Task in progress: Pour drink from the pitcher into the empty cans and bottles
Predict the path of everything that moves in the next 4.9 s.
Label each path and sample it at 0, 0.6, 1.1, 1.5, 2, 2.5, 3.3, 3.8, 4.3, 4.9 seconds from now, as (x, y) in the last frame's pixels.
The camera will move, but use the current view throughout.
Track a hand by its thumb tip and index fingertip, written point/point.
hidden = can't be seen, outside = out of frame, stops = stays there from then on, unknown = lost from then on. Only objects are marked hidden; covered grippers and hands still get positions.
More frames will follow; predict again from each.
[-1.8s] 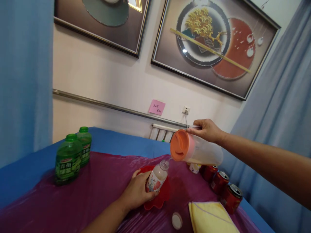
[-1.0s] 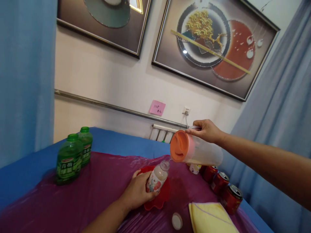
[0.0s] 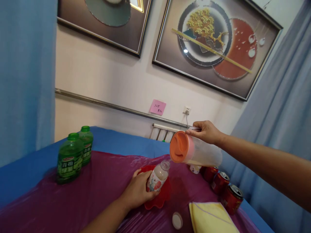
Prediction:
clear pitcher with orange lid: (195, 150) (194, 152) (193, 152) (193, 152) (190, 159) (188, 166) (193, 164) stops
small clear bottle with cartoon label: (158, 178) (158, 178) (158, 178) (158, 178) (157, 177) (157, 174) (156, 173) (155, 171) (155, 175) (157, 177)
white bottle cap: (177, 221) (177, 221) (177, 221) (177, 221) (177, 221) (177, 221) (177, 221) (179, 188) (166, 155) (166, 159)
left hand: (158, 193)/(159, 180) (158, 194)/(159, 180) (158, 194)/(160, 179) (158, 194)/(159, 180) (158, 192)/(160, 174) (157, 187)/(156, 172) (158, 184)/(155, 172) (157, 182)/(154, 172) (156, 187)/(157, 171) (157, 190)/(158, 171)
right hand: (185, 132)/(199, 134) (183, 134)/(198, 135) (183, 134)/(198, 135) (183, 135)/(198, 136) (196, 137)/(204, 146) (203, 153)/(205, 164) (182, 228)/(179, 212) (181, 192)/(174, 180) (171, 152)/(172, 154) (168, 159)/(165, 156)

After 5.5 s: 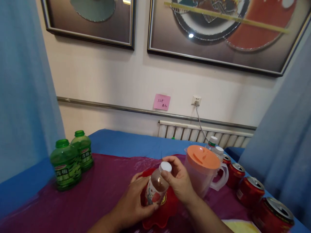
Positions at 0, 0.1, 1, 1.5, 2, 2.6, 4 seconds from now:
small clear bottle with cartoon label: (157, 187) (157, 187) (157, 187) (157, 186) (157, 185) (155, 183) (198, 197)
white bottle cap: (165, 167) (165, 167) (166, 168) (165, 168) (164, 167) (162, 164) (217, 165)
left hand: (156, 205)/(160, 182) (156, 205)/(161, 183) (158, 203)/(161, 184) (157, 203)/(160, 181) (156, 204)/(160, 180) (158, 196)/(159, 179) (148, 179)/(152, 168)
right hand: (161, 172)/(164, 162) (162, 171)/(165, 162) (161, 173)/(167, 159) (161, 172)/(167, 159) (167, 168)/(168, 159) (165, 169)/(167, 159) (212, 172)/(212, 165)

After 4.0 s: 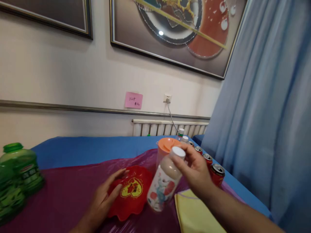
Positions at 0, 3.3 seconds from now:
small clear bottle with cartoon label: (165, 181) (192, 159)
white bottle cap: (178, 153) (193, 146)
left hand: (121, 182)/(125, 171) (108, 168)/(107, 164)
right hand: (171, 158)/(172, 154) outside

